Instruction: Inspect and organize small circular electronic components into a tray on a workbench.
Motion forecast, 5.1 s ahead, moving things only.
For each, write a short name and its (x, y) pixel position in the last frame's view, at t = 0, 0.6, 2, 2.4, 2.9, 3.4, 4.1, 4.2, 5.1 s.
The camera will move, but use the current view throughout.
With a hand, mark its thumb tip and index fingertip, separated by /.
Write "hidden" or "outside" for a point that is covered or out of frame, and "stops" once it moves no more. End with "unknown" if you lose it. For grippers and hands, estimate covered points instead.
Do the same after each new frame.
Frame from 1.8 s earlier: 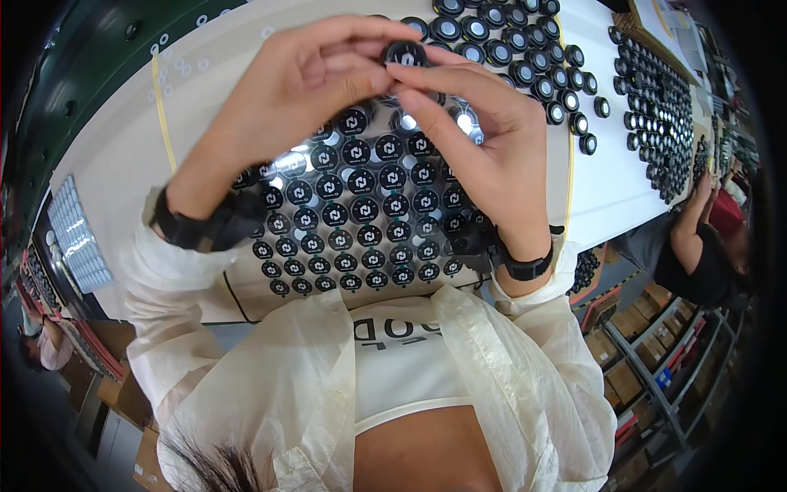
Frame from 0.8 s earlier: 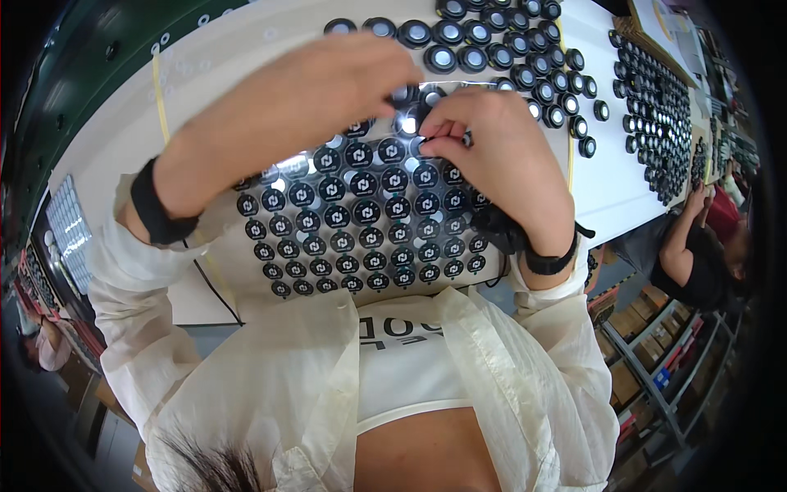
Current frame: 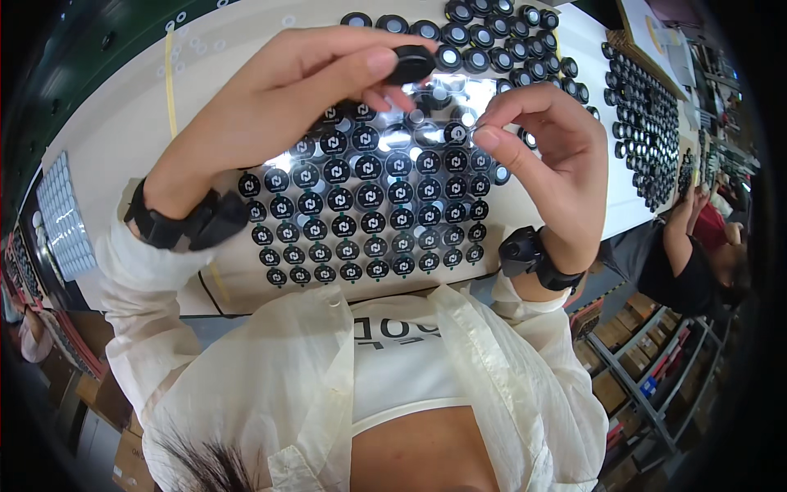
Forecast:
clear sheet of round black logo stickers: (366, 191) (366, 191) (366, 191) (366, 191) (372, 187) (372, 187) (375, 192) (374, 187) (380, 176)
round black component: (407, 64) (414, 88) hidden hidden hidden hidden hidden hidden hidden
round black component: (357, 22) (357, 22) (357, 22) (357, 22) (357, 22) (357, 22) (357, 22) (357, 22) (430, 66)
round black logo sticker: (460, 132) (421, 90) hidden hidden hidden hidden hidden hidden hidden
round black logo sticker: hidden hidden (457, 128) (454, 127) (453, 124) (455, 123) hidden hidden (453, 78)
left hand: (389, 81)/(429, 60) (393, 115)/(420, 57) outside (402, 93)/(441, 75) (396, 124)/(441, 88) (403, 125)/(443, 85) (405, 134)/(441, 95) (404, 131)/(445, 92) (403, 99)/(435, 35)
right hand: (479, 142)/(489, 127) (443, 101)/(441, 79) (455, 86)/(450, 60) (466, 133)/(464, 115) (463, 104)/(461, 95) (471, 119)/(465, 101) (469, 126)/(468, 120) (473, 145)/(476, 138) (464, 91)/(467, 63)

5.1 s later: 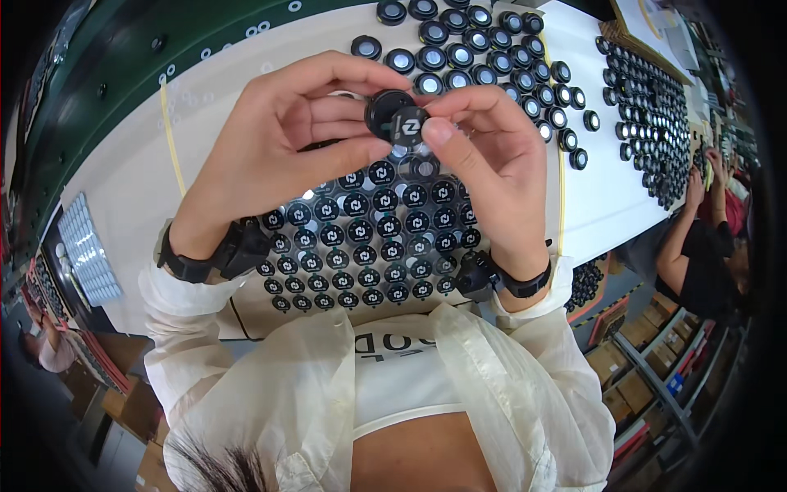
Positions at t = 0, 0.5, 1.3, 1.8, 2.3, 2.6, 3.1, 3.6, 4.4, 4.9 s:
round black component: (389, 114) (391, 133) (387, 128) hidden hidden hidden hidden hidden hidden hidden
round black component: (365, 49) (365, 49) (365, 49) (365, 49) (364, 51) (370, 65) (384, 96) (402, 140) (391, 139) (385, 135)
round black logo sticker: (409, 127) (403, 132) (394, 126) hidden hidden hidden hidden hidden hidden hidden
round black logo sticker: hidden hidden hidden (466, 164) (466, 164) (466, 165) (459, 157) (446, 142) (399, 139) (390, 134)
left hand: (370, 148)/(394, 78) (380, 166)/(392, 98) (381, 149)/(394, 94) outside (353, 73)/(385, 47) (406, 171)/(437, 149) (406, 167)/(434, 148) (381, 170)/(407, 107) (366, 161)/(386, 107) (367, 157)/(380, 107)
right hand: (427, 134)/(429, 103) (425, 138)/(424, 113) (413, 137)/(412, 114) (466, 109)/(460, 87) (468, 172)/(464, 147) (477, 164)/(476, 149) (482, 167)/(482, 158) (456, 155)/(464, 127) (420, 151)/(416, 119) (407, 148)/(405, 127)

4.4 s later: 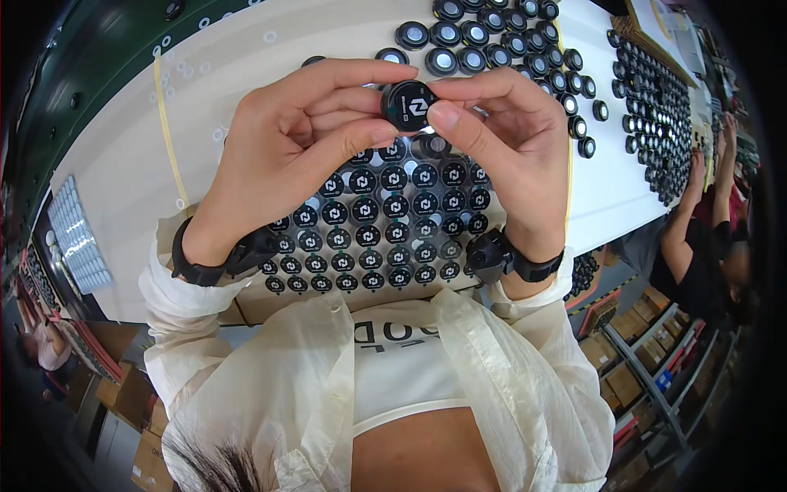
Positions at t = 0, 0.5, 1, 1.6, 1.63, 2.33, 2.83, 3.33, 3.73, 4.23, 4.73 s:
clear sheet of round black logo stickers: (365, 207) (365, 207) (365, 207) (360, 197) (360, 197) (342, 208) (368, 199) stops
round black component: hidden hidden hidden (383, 71) (379, 94) hidden hidden (386, 106) (389, 107) (387, 106) hidden
round black logo sticker: hidden hidden hidden hidden hidden hidden (450, 148) (401, 110) (398, 106) (393, 105) hidden
left hand: (377, 130)/(400, 72) (377, 126)/(393, 74) outside (357, 75)/(385, 47) (355, 90)/(383, 62) (356, 145)/(392, 106) (386, 121)/(426, 92) (364, 138)/(382, 70) (366, 134)/(379, 68) (367, 132)/(379, 71) (293, 7)/outside
right hand: (439, 120)/(434, 86) (422, 117)/(421, 94) (446, 99)/(438, 70) (406, 151)/(397, 130) (404, 150)/(395, 130) (412, 143)/(410, 134) (469, 153)/(484, 133) (419, 114)/(426, 81) (413, 116)/(414, 85) (405, 114)/(407, 89) (393, 135)/(381, 73)

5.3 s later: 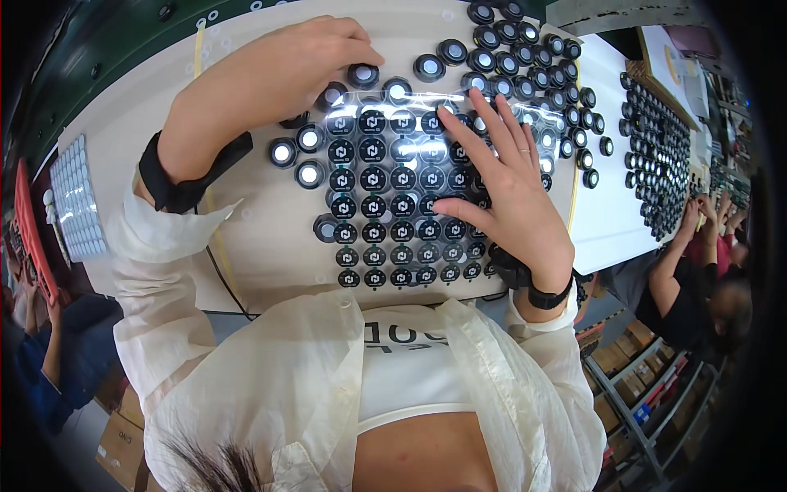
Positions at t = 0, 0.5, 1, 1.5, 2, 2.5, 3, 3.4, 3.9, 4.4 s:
clear sheet of round black logo stickers: (428, 187) (430, 202) (416, 205) (427, 226) (419, 202) stops
round black component: (363, 74) (364, 70) (387, 136) (389, 132) (392, 128) (396, 124) stops
round black logo sticker: hidden hidden hidden hidden hidden (432, 129) (424, 121) (416, 119) (411, 120) (404, 119)
left hand: (334, 66)/(373, 53) (350, 80)/(378, 59) (370, 142)/(401, 115) (413, 136)/(427, 123) (414, 131)/(438, 89) (382, 146)/(382, 92) (390, 151)/(393, 84) (393, 151)/(395, 86) (398, 151)/(397, 89) (398, 146)/(394, 87)
right hand: (440, 211)/(447, 117) (454, 217)/(447, 132) (439, 151)/(434, 110) (459, 119)/(456, 97) (504, 168)/(517, 153) (438, 146)/(444, 114) (435, 137)/(437, 107) (429, 136)/(431, 106) (423, 137)/(428, 105) (415, 137)/(418, 113)

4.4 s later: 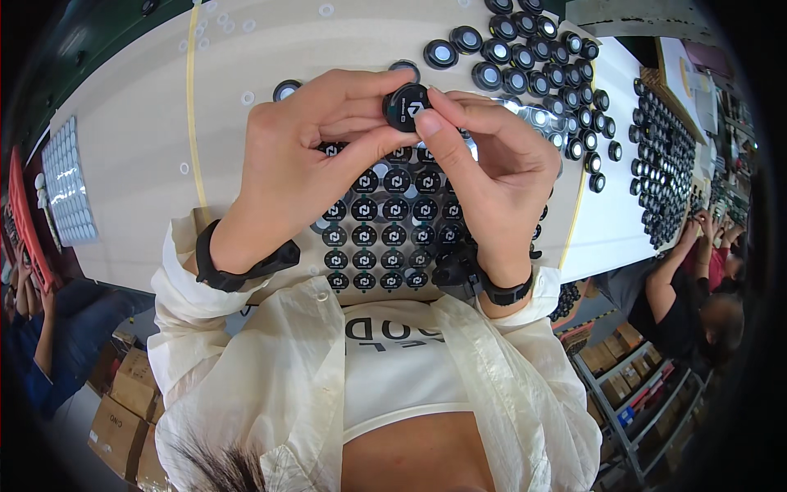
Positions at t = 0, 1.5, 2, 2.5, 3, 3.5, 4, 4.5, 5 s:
round black component: (440, 54) (406, 17) (363, 96) (376, 93) (405, 101) (401, 97) (417, 107) (416, 108) (409, 90)
round black logo sticker: hidden (400, 121) (407, 124) (431, 168) (438, 124) (436, 110) (425, 107) (423, 108) (414, 89)
left hand: (404, 136)/(403, 72) (408, 37)/(413, 7) (357, 128)/(401, 93) (361, 112)/(395, 74) (393, 128)/(422, 78) (395, 136)/(418, 65) (394, 141)/(421, 72) (393, 138)/(419, 72) (392, 105)/(411, 50)
right hand: (423, 128)/(429, 102) (422, 141)/(421, 114) (419, 116)/(418, 94) (457, 177)/(467, 161) (450, 137)/(461, 113) (446, 126)/(454, 89) (441, 125)/(446, 93) (440, 126)/(444, 95) (419, 122)/(419, 94)

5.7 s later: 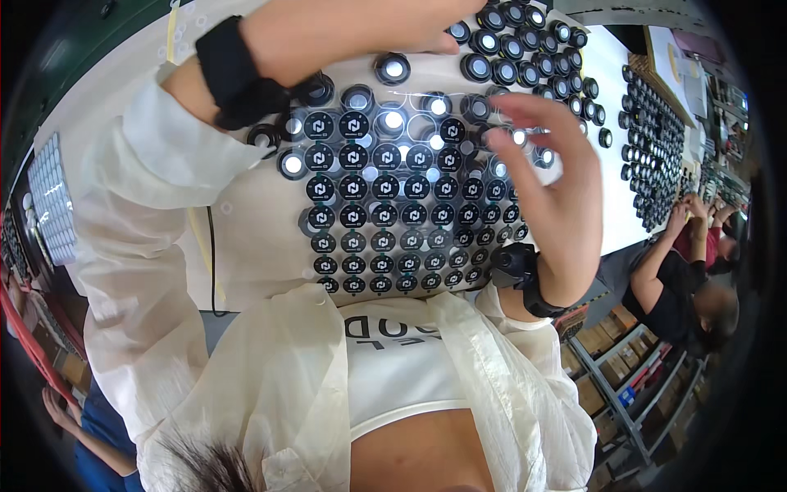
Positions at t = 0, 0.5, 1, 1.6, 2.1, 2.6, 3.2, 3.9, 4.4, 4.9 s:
clear sheet of round black logo stickers: (416, 192) (416, 198) (416, 208) (418, 202) (418, 202) (418, 202) (418, 202) (412, 198) (406, 188) (397, 187)
round black component: (456, 32) (435, 131) (428, 153) (412, 95) (427, 112) (426, 110) (414, 75) hidden hidden hidden
round black logo sticker: (451, 130) (455, 139) (458, 147) (472, 134) (437, 113) (432, 110) (417, 74) hidden hidden hidden
left hand: (452, 30)/(457, 13) (413, 139)/(447, 111) (403, 155)/(432, 129) (386, 135)/(411, 59) (400, 141)/(415, 74) (402, 137)/(416, 78) (390, 96)/(410, 39) (311, 24)/outside (297, 149)/(335, 88) (163, 162)/(124, 156)
right hand: (502, 134)/(508, 102) (463, 132)/(463, 116) (474, 143)/(471, 128) (484, 141)/(497, 103) (452, 127)/(458, 100) (447, 122)/(451, 100) (431, 114)/(433, 74) (436, 198)/(429, 122) (433, 203)/(413, 119) (430, 199)/(404, 112)

